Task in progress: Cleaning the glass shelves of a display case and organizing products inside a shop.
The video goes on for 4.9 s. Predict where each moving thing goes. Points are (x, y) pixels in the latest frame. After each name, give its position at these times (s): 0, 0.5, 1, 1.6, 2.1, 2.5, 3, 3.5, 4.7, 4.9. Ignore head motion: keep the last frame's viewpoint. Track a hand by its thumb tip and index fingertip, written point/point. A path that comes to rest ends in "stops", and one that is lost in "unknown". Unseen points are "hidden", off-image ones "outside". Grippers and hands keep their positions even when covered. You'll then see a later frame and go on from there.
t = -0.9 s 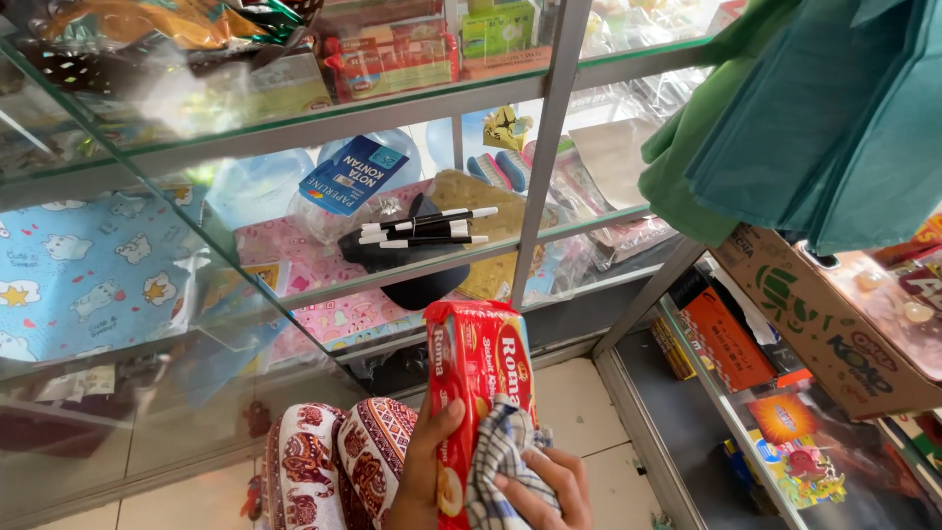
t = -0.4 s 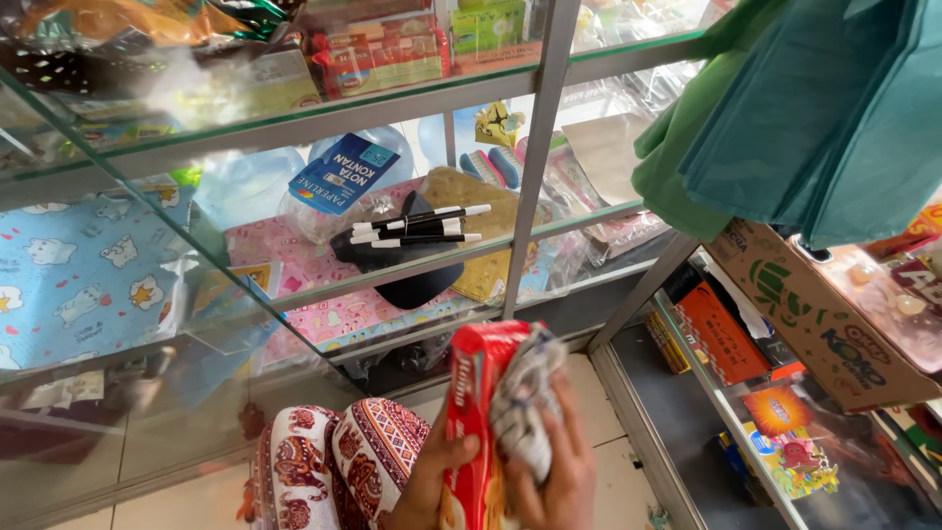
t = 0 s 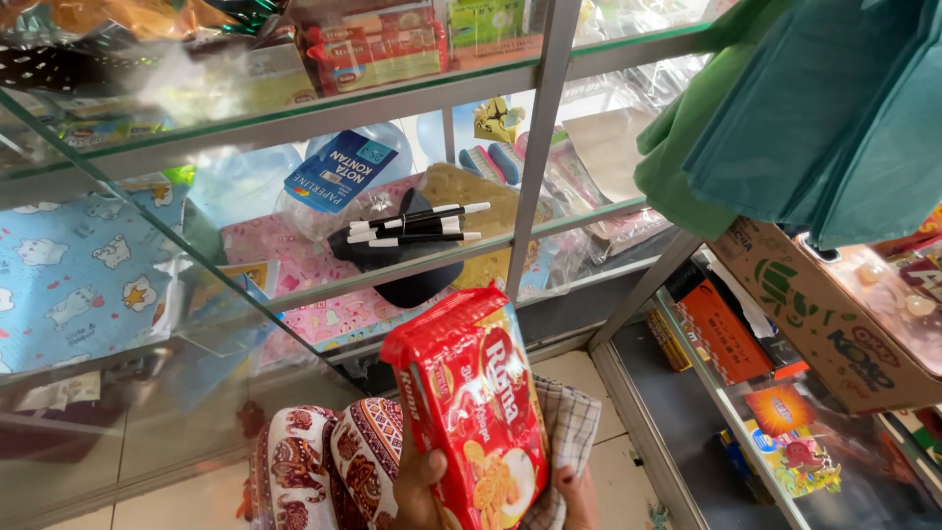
red Roma biscuit pack: (471, 412) (533, 455) (540, 414) (518, 376) (514, 400) (573, 363) (449, 334) (336, 226) (357, 6) outside
checkered cleaning cloth: (564, 439) (643, 437) (536, 424) (516, 438) (628, 447) (651, 454) (471, 438) (605, 397) (487, 140) (488, 140)
left hand: (435, 450)/(427, 371) (460, 406)/(485, 366) (501, 416)/(500, 388) (472, 409)/(470, 396) (434, 397)/(450, 374) (509, 393)/(457, 335) (470, 423)/(454, 364) (341, 274)/(319, 243) (292, 54)/(299, 46) (271, 18)/(293, 14)
right hand: (560, 462)/(557, 429) (632, 482)/(633, 421) (538, 459)/(547, 422) (513, 466)/(521, 425) (636, 419)/(617, 391) (612, 450)/(627, 399) (460, 465)/(483, 440) (585, 404)/(621, 376) (486, 161)/(496, 132) (487, 161)/(497, 131)

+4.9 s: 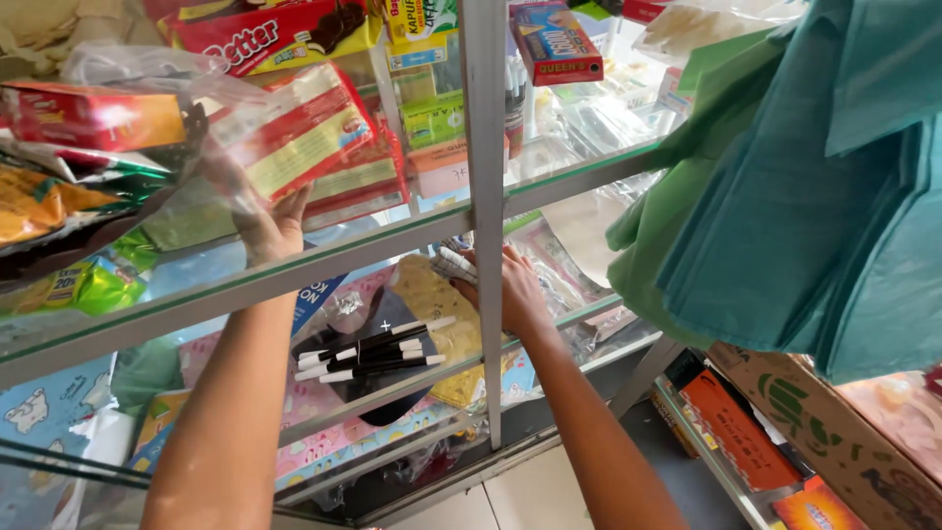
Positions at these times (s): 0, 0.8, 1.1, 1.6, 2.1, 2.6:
red Roma biscuit pack: (294, 135) (317, 115) stops
left hand: (227, 168)/(254, 155) (255, 142)/(220, 123) (278, 143)/(217, 131) (317, 168)/(287, 121) (344, 191)/(291, 121) (340, 207)/(308, 137)

